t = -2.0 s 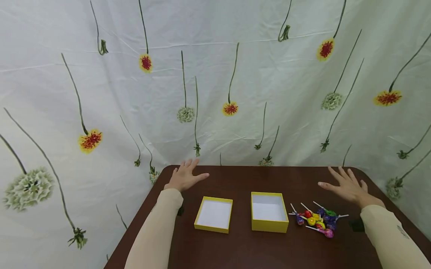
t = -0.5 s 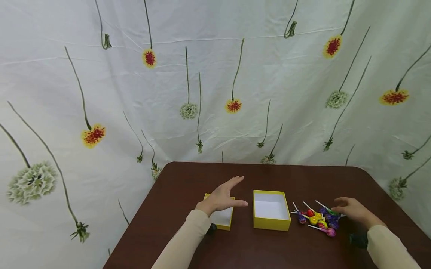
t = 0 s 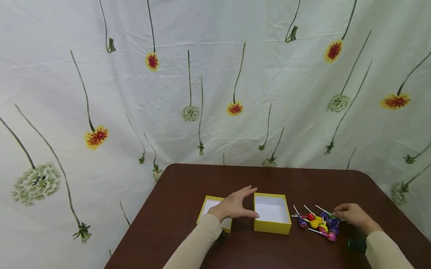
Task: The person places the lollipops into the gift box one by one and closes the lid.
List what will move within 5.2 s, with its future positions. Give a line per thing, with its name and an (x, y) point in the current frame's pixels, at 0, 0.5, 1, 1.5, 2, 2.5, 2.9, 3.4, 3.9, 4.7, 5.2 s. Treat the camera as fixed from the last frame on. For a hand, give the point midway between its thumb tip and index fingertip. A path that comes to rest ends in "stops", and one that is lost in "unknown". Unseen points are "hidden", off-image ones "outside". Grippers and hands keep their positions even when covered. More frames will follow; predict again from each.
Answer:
green lollipop: (333, 217) (332, 214) (333, 215) (334, 213) (335, 212) (334, 208) (333, 202) (325, 195) (311, 189) (275, 196) (263, 212)
left hand: (249, 201) (254, 205) (255, 208) (254, 210) stops
right hand: (323, 211) (321, 211) (324, 216) (324, 213) (327, 211) (324, 206) (322, 198) (314, 189) (301, 185) (266, 195) (254, 212)

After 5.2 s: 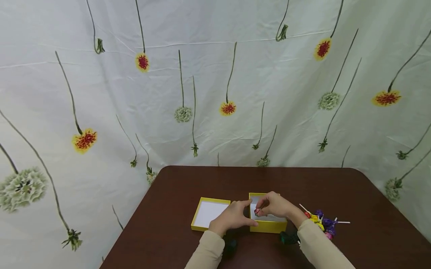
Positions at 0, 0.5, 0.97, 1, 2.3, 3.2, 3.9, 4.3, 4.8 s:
red lollipop: (307, 215) (307, 215) (307, 215) (307, 215) (305, 212) (303, 211) (299, 196) (296, 193) (284, 189)
right hand: (249, 212) (246, 218) (245, 217) (245, 216) (294, 212) (291, 210) (287, 195) (283, 190) (274, 188)

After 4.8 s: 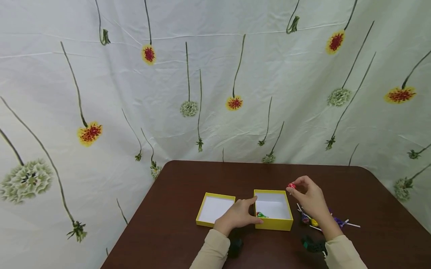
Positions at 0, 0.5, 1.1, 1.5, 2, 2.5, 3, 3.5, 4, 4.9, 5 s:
red lollipop: (292, 187) (275, 188) (264, 197) (260, 201) (260, 202) (260, 204) (259, 211) stops
purple lollipop: (305, 218) (305, 218) (305, 218) (305, 218) (305, 218) (305, 218) (305, 218) (305, 218) (305, 216) (303, 210) (303, 206)
right hand: (281, 186) (264, 188) (253, 198) (249, 202) (248, 206) (248, 207) (256, 200) (286, 203) (293, 214) (292, 210) (291, 206)

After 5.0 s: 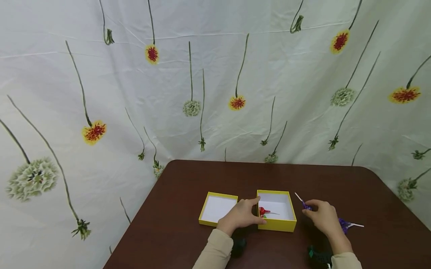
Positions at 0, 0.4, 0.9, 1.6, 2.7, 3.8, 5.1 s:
purple lollipop: (306, 206) (304, 200) (297, 197) (286, 192) (263, 202) (262, 206) (263, 208)
right hand: (294, 206) (293, 199) (288, 194) (275, 191) (253, 200) (252, 202) (316, 200)

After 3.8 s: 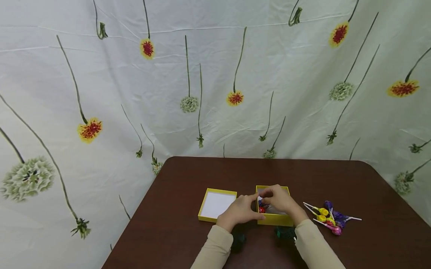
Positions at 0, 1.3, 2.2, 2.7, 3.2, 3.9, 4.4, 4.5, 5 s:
purple lollipop: (328, 205) (328, 205) (328, 204) (321, 190) (299, 182) (267, 194) (263, 196) stops
right hand: (251, 198) (315, 195) (317, 201) (310, 186) (287, 180) (256, 194) (252, 195) stops

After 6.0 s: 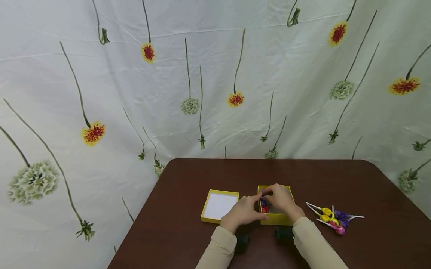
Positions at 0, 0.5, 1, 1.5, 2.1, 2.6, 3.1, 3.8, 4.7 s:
yellow lollipop: (327, 211) (327, 211) (327, 211) (326, 209) (324, 201) (319, 187) (310, 181) (293, 182) (269, 197)
right hand: (253, 195) (272, 189) (309, 199) (314, 208) (312, 200) (307, 185) (298, 179) (281, 182) (257, 197)

